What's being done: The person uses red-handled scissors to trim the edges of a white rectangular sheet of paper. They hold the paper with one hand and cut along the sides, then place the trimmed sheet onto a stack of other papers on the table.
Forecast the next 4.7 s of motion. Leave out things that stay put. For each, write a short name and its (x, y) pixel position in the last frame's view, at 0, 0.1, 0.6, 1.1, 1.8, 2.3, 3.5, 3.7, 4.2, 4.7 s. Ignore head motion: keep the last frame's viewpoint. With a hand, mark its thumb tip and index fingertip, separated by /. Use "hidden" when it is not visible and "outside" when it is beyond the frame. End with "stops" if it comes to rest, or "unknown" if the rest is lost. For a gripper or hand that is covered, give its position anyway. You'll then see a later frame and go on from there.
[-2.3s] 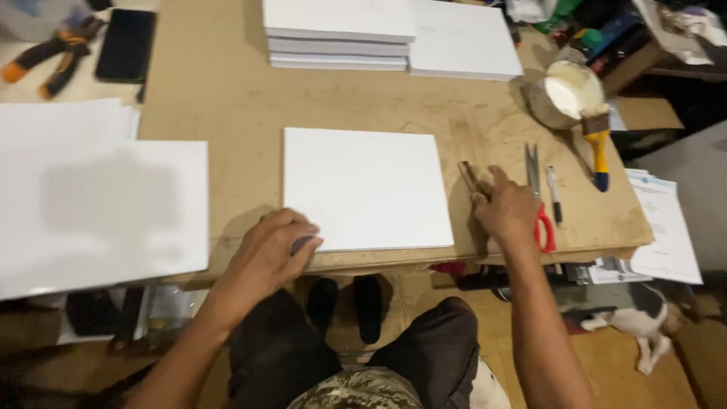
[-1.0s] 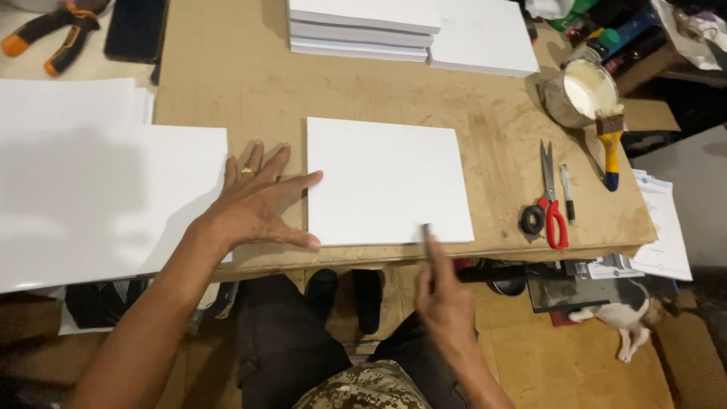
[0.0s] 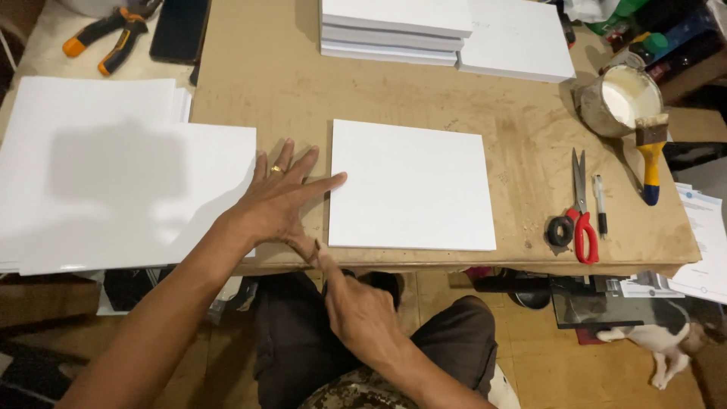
white bound paper block: (410, 186) (410, 186) (410, 186) (410, 186) (397, 189) (392, 202) (397, 207) (397, 207) (400, 202) (434, 143)
flat brown wooden stick: (319, 254) (344, 255) (445, 239) (381, 236) (515, 192) stops
white and black pen: (600, 206) (600, 206) (600, 206) (600, 206) (600, 206) (649, 185) (437, 181) (493, 165) (625, 191) (624, 205)
left hand: (316, 267)/(343, 176) (315, 274)/(343, 176) (348, 251)/(338, 179) (350, 250)/(345, 176) (483, 160)/(465, 125) (499, 216)/(491, 197) (423, 294)/(434, 282) (421, 294)/(433, 281) (428, 273)/(449, 263) (420, 96)/(413, 103)
right hand: (333, 294)/(323, 250) (353, 299)/(343, 249) (450, 275)/(451, 237) (390, 271)/(388, 225) (586, 208)/(588, 193) (620, 205)/(621, 221) (410, 194)/(412, 205) (460, 162)/(456, 172) (614, 199)/(621, 212) (579, 221)/(580, 220)

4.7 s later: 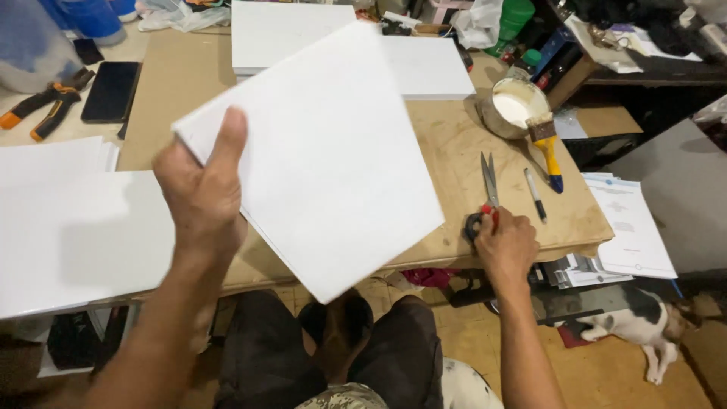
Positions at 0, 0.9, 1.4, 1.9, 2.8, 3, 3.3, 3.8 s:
white bound paper block: (318, 159) (312, 231) (341, 281) (338, 261) (351, 246) stops
red-handled scissors: (490, 207) (455, 339) (444, 349) (443, 371) (418, 384) stops
left hand: (239, 114)/(246, 122) (360, 294)/(361, 285) (304, 350)/(303, 366) (371, 331)/(340, 294) (408, 319)/(391, 301) (408, 320)/(394, 303) (406, 320)/(393, 307) (406, 317)/(387, 300)
right hand: (489, 216)/(494, 216) (431, 364)/(437, 358) (421, 376)/(421, 375) (412, 393)/(421, 402) outside outside outside (401, 407)/outside

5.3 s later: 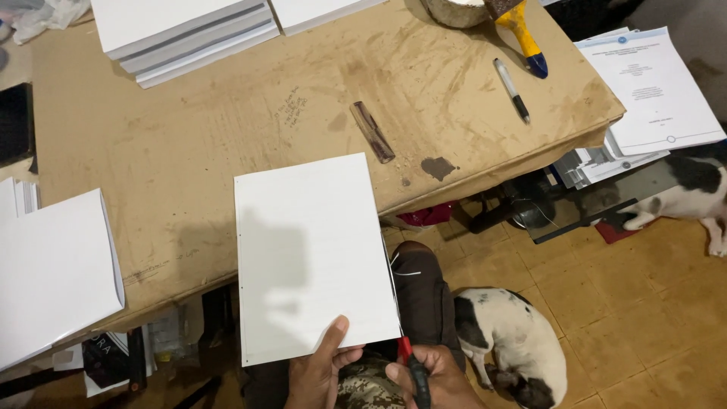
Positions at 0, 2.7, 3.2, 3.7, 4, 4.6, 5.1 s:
white bound paper block: (311, 257) hidden hidden (288, 297) (260, 229) (263, 223) (280, 228)
red-handled scissors: (404, 342) (395, 333) (397, 333) (432, 308) (435, 307) (412, 326) (393, 328)
right hand: (388, 362)/(415, 377) (376, 350)/(370, 333) (376, 351)/(371, 334) (409, 320)/(418, 343) (412, 323)/(419, 339) (398, 354)/(402, 364) (394, 359)/(386, 371)

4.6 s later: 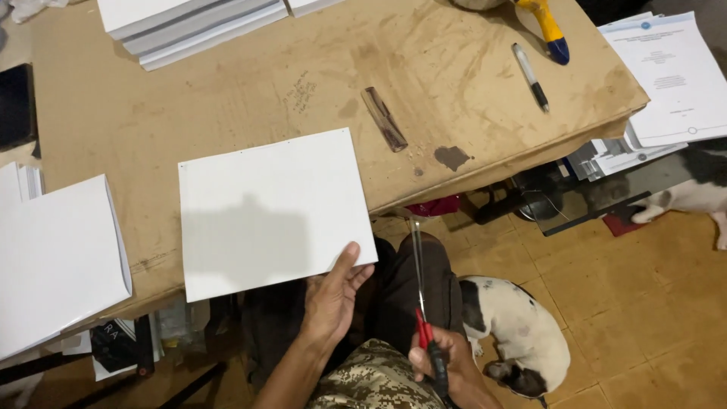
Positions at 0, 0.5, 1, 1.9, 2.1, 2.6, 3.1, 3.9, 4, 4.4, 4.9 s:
white bound paper block: (273, 212) (290, 218) (291, 218) (291, 219) (291, 219) (291, 220) (297, 229) (298, 237) (300, 239) (301, 246) (298, 247)
red-handled scissors: (423, 318) (404, 320) (404, 318) (405, 321) (407, 326) (410, 320) (412, 327) (408, 317) (407, 314) (410, 320) (423, 341)
left hand: (355, 251)/(354, 249) (380, 262)/(375, 261) (379, 263)/(371, 253) (381, 263)/(366, 249) (381, 262)/(365, 247) (353, 263)/(357, 259) (337, 271)/(330, 258) (342, 278)/(327, 261) (342, 280)/(330, 263) (343, 288)/(329, 274) (341, 287)/(321, 267)
right hand: (408, 346)/(411, 355) (405, 351)/(396, 363) (408, 352)/(398, 363) (390, 351)/(400, 361) (390, 349)/(408, 363) (396, 346)/(412, 362) (406, 354)/(406, 370) (397, 347)/(408, 352) (393, 337)/(407, 351) (391, 346)/(418, 360) (431, 374)/(433, 372)

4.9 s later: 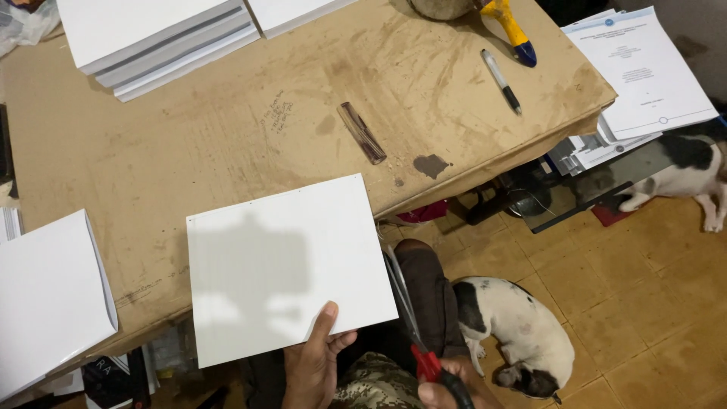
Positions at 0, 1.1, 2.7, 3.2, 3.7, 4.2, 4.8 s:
white bound paper block: (286, 268) (292, 305) hidden (276, 271) (273, 271) (216, 219) (263, 182)
red-handled scissors: (420, 352) (407, 339) (407, 325) (447, 296) (454, 293) (482, 190) (435, 103)
left hand: (332, 305)/(311, 287) (342, 347)/(311, 327) unknown
right hand: (430, 385)/(432, 383) (388, 365)/(377, 353) (394, 344)/(389, 349) (424, 314)/(437, 328) (434, 306)/(441, 314) (466, 218)/(501, 208) (456, 117)/(456, 117)

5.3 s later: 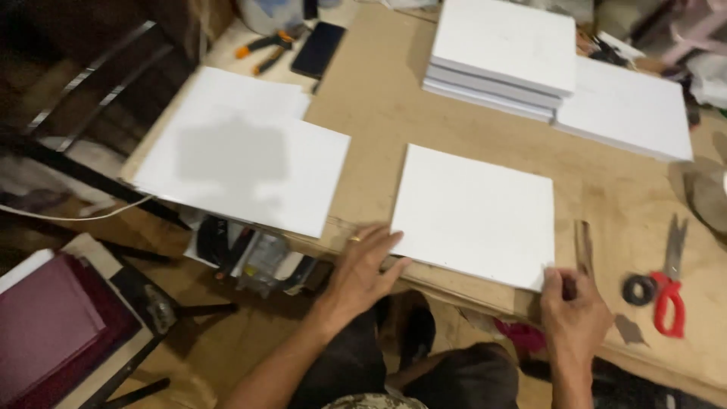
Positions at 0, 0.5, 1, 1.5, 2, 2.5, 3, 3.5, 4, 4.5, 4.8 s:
folded white paper sheet: (256, 173) (256, 173) (267, 164) (314, 153) (575, 170) (518, 203) (499, 205) (497, 207) (491, 210) (463, 220) (460, 219)
left hand: (409, 263)/(402, 233) (326, 252)/(339, 199) (258, 213)/(300, 191) (306, 160)/(316, 127) (416, 239)/(377, 241) (387, 269)/(377, 221) (389, 263)/(385, 238) (386, 262)/(382, 242) (384, 258)/(382, 246) (380, 262)/(379, 247) (380, 264)/(380, 246)
right hand: (555, 274)/(554, 279) (555, 282)/(555, 286) (564, 283)/(556, 290) (547, 291)/(540, 289) (564, 288)/(554, 317) (542, 256)/(565, 269) (525, 252)/(539, 242) (523, 251)/(536, 245) (522, 250)/(534, 243) (535, 269)/(546, 256) (533, 268)/(544, 254)

